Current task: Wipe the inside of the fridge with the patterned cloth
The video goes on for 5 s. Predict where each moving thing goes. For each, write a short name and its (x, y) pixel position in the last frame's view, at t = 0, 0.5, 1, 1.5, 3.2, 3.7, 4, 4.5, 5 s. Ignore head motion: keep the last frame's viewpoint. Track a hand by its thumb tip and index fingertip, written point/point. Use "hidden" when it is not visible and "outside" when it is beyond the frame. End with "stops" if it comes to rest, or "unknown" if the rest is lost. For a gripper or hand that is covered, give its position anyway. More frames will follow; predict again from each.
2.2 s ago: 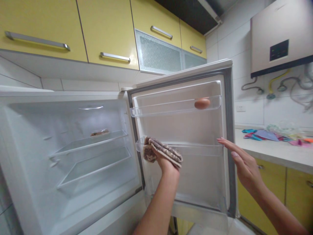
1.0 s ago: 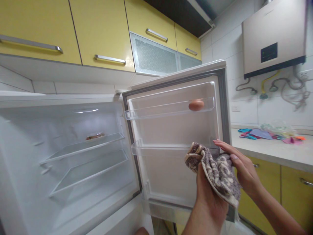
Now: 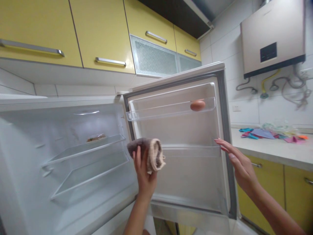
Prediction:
brown patterned cloth: (148, 153) (200, 159) (200, 153) (158, 152) hidden (182, 128) (164, 131) (151, 133) (161, 135)
left hand: (160, 166)/(153, 151) (197, 172)/(208, 160) (193, 161)/(205, 150) (152, 159)/(155, 143) (143, 151)/(144, 142) (148, 159)/(148, 148) (145, 158)/(148, 147) (142, 161)/(145, 147) (139, 160)/(143, 148)
right hand: (229, 155)/(217, 144) (231, 155)/(218, 144) (231, 153)/(218, 144) (222, 150)/(215, 142) unknown

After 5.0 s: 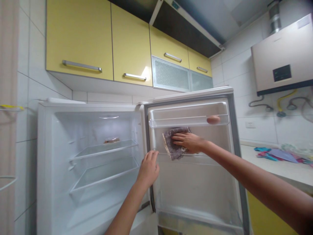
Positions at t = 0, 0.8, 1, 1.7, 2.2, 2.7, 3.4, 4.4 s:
brown patterned cloth: (176, 142) (203, 139) (189, 141) (166, 140) (177, 141) (206, 140) (189, 141) (180, 141)
right hand: (184, 152)/(172, 144) (209, 147)/(195, 138) (195, 147)/(184, 140) (165, 146)/(160, 141) (183, 150)/(173, 141) (215, 146)/(200, 139) (196, 147)/(184, 140) (186, 148)/(175, 140)

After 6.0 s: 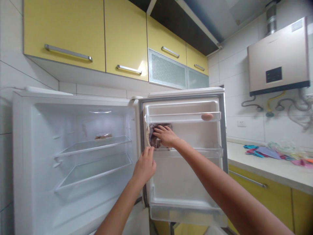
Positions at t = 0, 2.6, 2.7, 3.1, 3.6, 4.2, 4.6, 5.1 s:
brown patterned cloth: (159, 136) (186, 148) (195, 149) (202, 149) (194, 146) (198, 137) (191, 140) (169, 131)
right hand: (160, 141)/(153, 136) (187, 149)/(185, 148) (198, 150)/(194, 148) (208, 153)/(200, 148) (199, 146)/(194, 144) (205, 139)/(198, 137) (197, 141)/(194, 140) (170, 135)/(171, 130)

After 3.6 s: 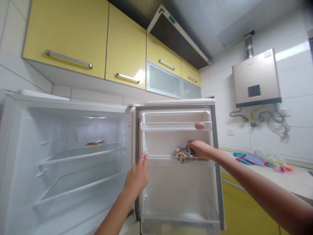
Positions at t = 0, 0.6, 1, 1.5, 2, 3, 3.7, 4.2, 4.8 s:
brown patterned cloth: (188, 154) (192, 145) (185, 148) (165, 139) (168, 143) (174, 150) (160, 154) (186, 154) (174, 146)
left hand: (143, 171)/(147, 156) (144, 170)/(148, 156) (145, 170)/(148, 156) (146, 171)/(149, 156) (145, 171)/(150, 155) (145, 174)/(151, 155) (144, 173)/(146, 153) (142, 174)/(147, 155) (147, 164)/(150, 157)
right hand: (193, 153)/(189, 152) (198, 147)/(192, 146) (191, 149)/(189, 148) (165, 143)/(167, 138) unknown

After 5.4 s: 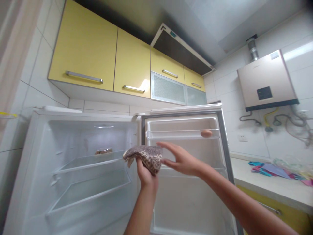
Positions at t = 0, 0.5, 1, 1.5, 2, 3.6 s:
brown patterned cloth: (145, 157) (156, 136) (178, 132) (210, 134) (165, 134) (198, 142)
left hand: (139, 155)/(145, 149) (163, 140)/(150, 129) (189, 149)/(189, 133) (210, 146)/(224, 137) (163, 142)/(166, 129) (197, 132)/(204, 134)
right hand: (165, 160)/(159, 143) (221, 135)/(217, 128) (224, 135)/(219, 128) (230, 135)/(220, 130) (229, 132)/(218, 129) (232, 130)/(219, 129)

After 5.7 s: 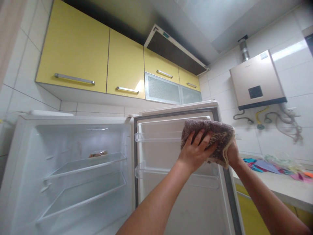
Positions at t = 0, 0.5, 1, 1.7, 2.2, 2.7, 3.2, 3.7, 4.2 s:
brown patterned cloth: (208, 140) (172, 137) (146, 135) (166, 140) (160, 140) (157, 131) (159, 133) (177, 131) (191, 131)
left hand: (211, 152)/(223, 146) (169, 145)/(172, 133) (147, 135)/(149, 131) (145, 138)/(146, 134) stops
right hand: (226, 135)/(211, 129) (221, 130)/(213, 125) (211, 124)/(205, 123) (163, 142)/(161, 131) (153, 140)/(154, 135) (153, 129)/(153, 127) (157, 133)/(157, 129) (175, 130)/(176, 126) (190, 128)/(188, 128)

